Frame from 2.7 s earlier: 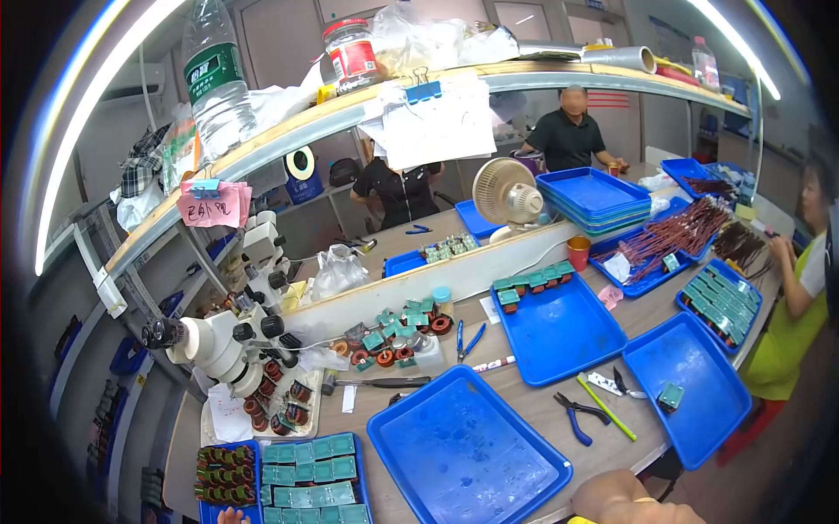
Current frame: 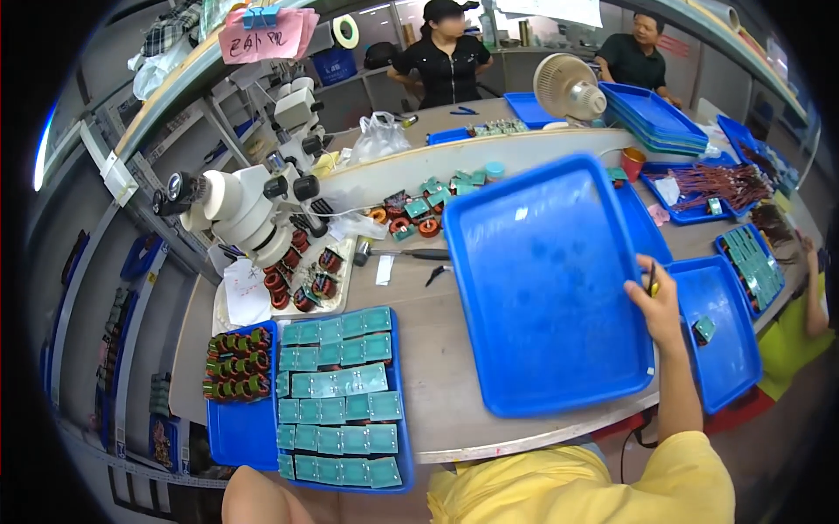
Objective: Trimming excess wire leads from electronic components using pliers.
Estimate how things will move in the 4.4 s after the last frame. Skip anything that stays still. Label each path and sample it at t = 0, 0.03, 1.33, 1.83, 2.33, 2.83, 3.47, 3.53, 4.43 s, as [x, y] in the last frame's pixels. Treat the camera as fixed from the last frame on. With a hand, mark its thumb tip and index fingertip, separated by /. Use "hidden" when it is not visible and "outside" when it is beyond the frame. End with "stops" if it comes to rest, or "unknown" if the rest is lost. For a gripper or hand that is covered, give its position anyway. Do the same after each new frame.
empty blue plastic tray: [548, 288] [549, 278] [699, 225] [610, 329] [628, 310] [625, 252] [620, 235] [616, 232] [613, 228]
blue tray of green-topped components: [341, 398] [341, 398] [343, 399] [337, 387] [340, 370] [344, 352] [344, 352] [344, 352] [339, 402]
yellow utility knife: [652, 280] [655, 281] [774, 266] [685, 324] [712, 309] [687, 299] [649, 280] [642, 280] [435, 420]
left hand: outside outside [287, 420]/[275, 407] [277, 400]/[269, 387] unknown
right hand: [622, 287]/[624, 266] [631, 283]/[633, 261] [760, 255]/[765, 244] [665, 327]/[668, 310] [691, 308]/[696, 293] [671, 288]/[677, 280] [643, 269]/[662, 272] [631, 266]/[649, 267] [400, 409]/[402, 393]

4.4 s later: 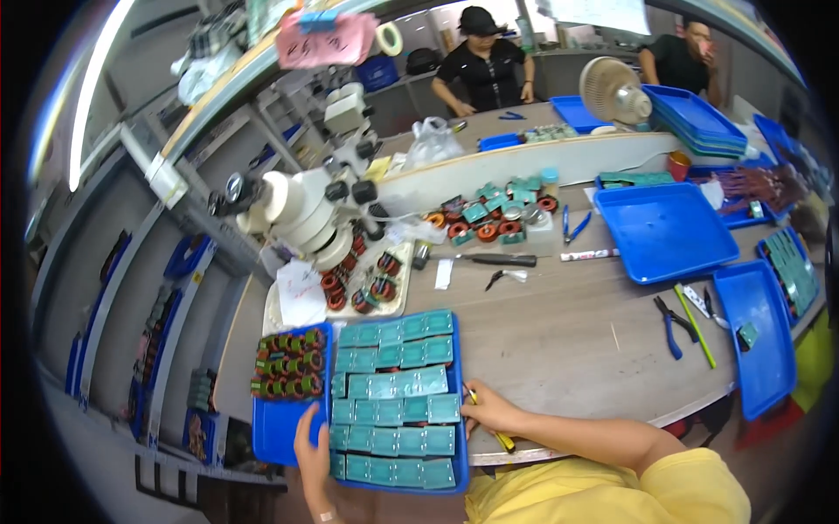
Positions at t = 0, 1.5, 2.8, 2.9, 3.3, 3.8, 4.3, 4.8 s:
blue tray of green-topped components: [396, 401] [523, 353] stops
yellow utility knife: [490, 422] [605, 417] [684, 367] [683, 364] [679, 378] [675, 381] [650, 347] [638, 365]
copper coil component with green board: [438, 474] [590, 417] [630, 383] [631, 391] [626, 398] [622, 391] [613, 381] [609, 384]
left hand: [324, 427]/[316, 408] [544, 427]/[546, 419] [612, 391]/[618, 370] [608, 388]/[618, 375] [602, 392]/[620, 381] [622, 413]/[617, 377] [602, 387]/[617, 369] [590, 389]/[617, 366]
right hand: [457, 410]/[460, 394] [594, 434]/[593, 403] [650, 396]/[651, 352] [652, 396]/[649, 350] [641, 412]/[645, 361] [632, 409]/[649, 357] [640, 355]/[648, 331] [685, 344]/[700, 317]

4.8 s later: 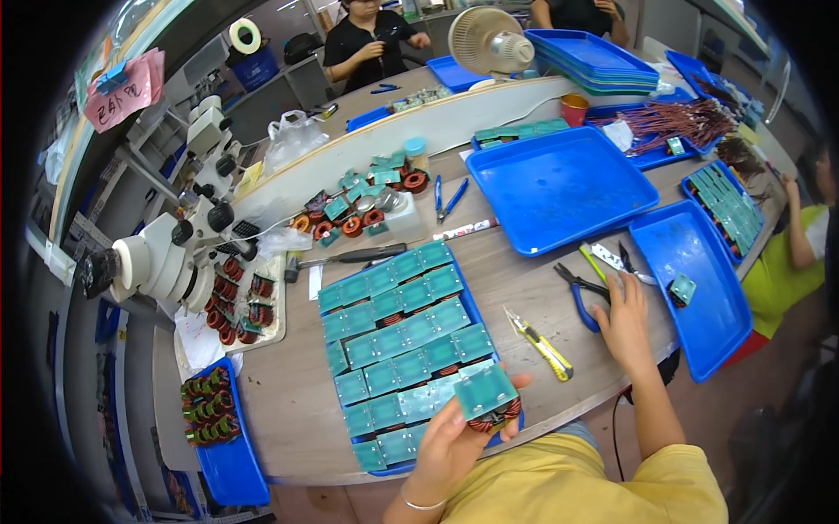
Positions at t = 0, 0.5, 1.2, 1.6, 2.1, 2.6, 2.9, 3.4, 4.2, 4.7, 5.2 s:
copper coil component with green board: [488, 397] [449, 401] [469, 404] [496, 413] [540, 449] [547, 471] [555, 477] [560, 481] [559, 478] [576, 455] [518, 390]
blue-handled flush cutters: [448, 199] [448, 199] [438, 191] [543, 324] [595, 413] [598, 432] [600, 440] [605, 455] [600, 453] [614, 440] [602, 406]
left hand: [459, 412]/[498, 370] [430, 418]/[461, 369] [477, 415]/[484, 384] [512, 433]/[508, 389] [567, 474]/[552, 412] [571, 483]/[564, 429] [575, 492]/[575, 437] [577, 494]/[579, 443] [576, 493]/[578, 441] [585, 472]/[592, 420] [553, 413]/[528, 358]
right hand: [600, 308]/[613, 276] [602, 324]/[599, 297] [442, 209]/[434, 199] [542, 341]/[520, 311] [579, 435]/[594, 397] [581, 455]/[600, 413] [577, 456]/[604, 423] [575, 476]/[602, 433] [575, 471]/[603, 431] [585, 457]/[603, 418] [581, 418]/[590, 394]

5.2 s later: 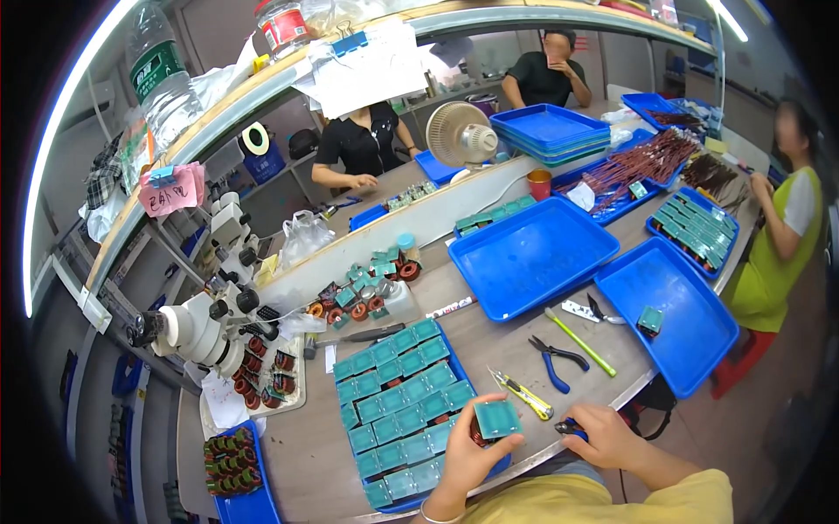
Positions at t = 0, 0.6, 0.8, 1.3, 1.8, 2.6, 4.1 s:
blue-handled flush cutters: [572, 428] [554, 440] [553, 438] [535, 425] [531, 422] [581, 408] [591, 396]
left hand: [526, 438]/[503, 396] [533, 457]/[505, 406] [531, 458]/[502, 403] [515, 443]/[485, 392] [512, 440]/[485, 388] [531, 439]/[520, 412] [539, 468]/[526, 439]
right hand: [561, 443]/[568, 423] [550, 459]/[562, 421] [546, 459]/[560, 420] [530, 441]/[543, 406] [528, 435]/[544, 403] [567, 415]/[566, 415] [574, 394]/[567, 405]

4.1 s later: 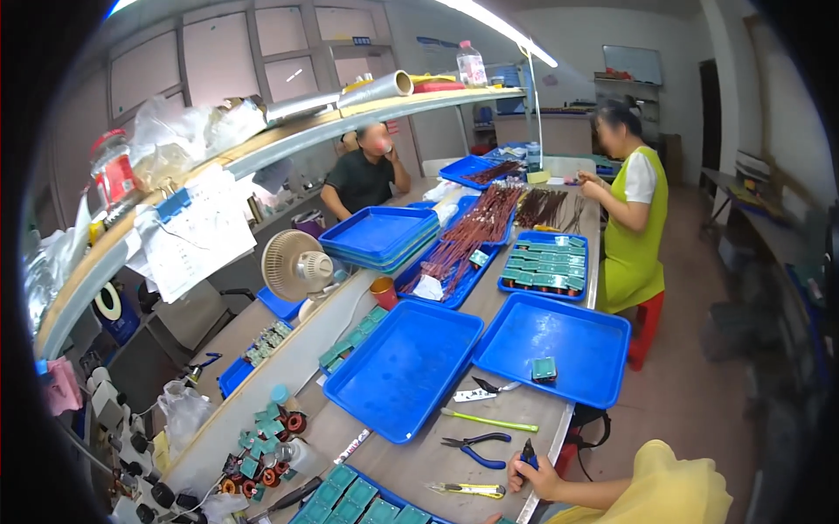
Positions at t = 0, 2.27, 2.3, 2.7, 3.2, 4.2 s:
copper coil component with green board: hidden [528, 512] [528, 511] [518, 518] [507, 346] [496, 346]
blue-handled flush cutters: [528, 457] [566, 504] [566, 503] [552, 486] [501, 328] [556, 343]
left hand: outside/[497, 519] [568, 521]/[514, 502] [569, 520]/[513, 502] outside/[471, 514] outside outside
right hand: [512, 465]/[512, 475] [573, 511]/[560, 486] [573, 512]/[560, 486] [555, 515]/[545, 486] [504, 356]/[509, 329] [549, 369]/[550, 345]

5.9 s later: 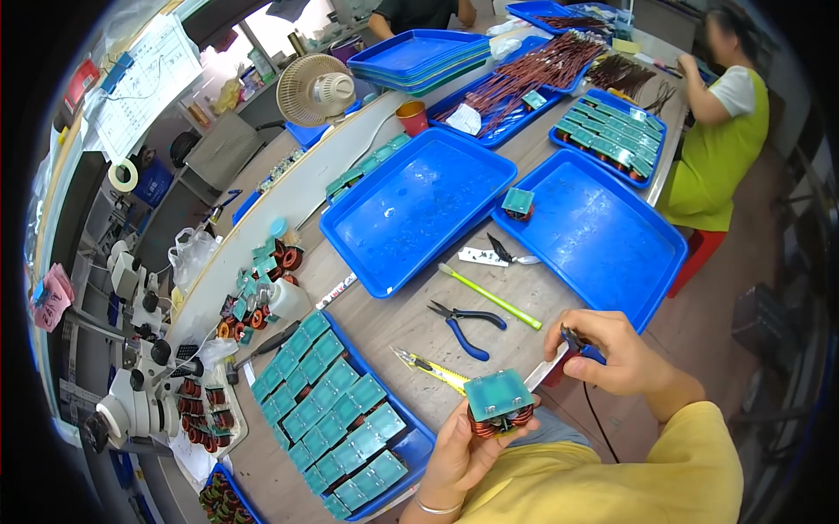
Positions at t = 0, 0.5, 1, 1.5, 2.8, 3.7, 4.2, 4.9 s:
blue-handled flush cutters: [579, 346] [579, 361] [534, 365] [540, 371] [522, 423] [526, 417] [522, 426] [543, 389]
copper coil component with green board: [499, 401] [496, 411] [502, 401] [501, 408] [484, 465] [461, 424] [460, 432] [463, 417]
left hand: [455, 414]/[508, 386] [469, 437]/[489, 384] [525, 422]/[467, 396] [524, 428]/[467, 400] [527, 479]/[479, 422] [504, 439]/[462, 391] [507, 442]/[456, 400] [493, 426]/[454, 385]
right hand: [559, 374]/[553, 347] [554, 389]/[538, 355] [519, 405]/[493, 366] [531, 387]/[492, 369] [519, 445]/[549, 396] [523, 438]/[544, 396] [524, 445]/[542, 403] [527, 433]/[532, 387]

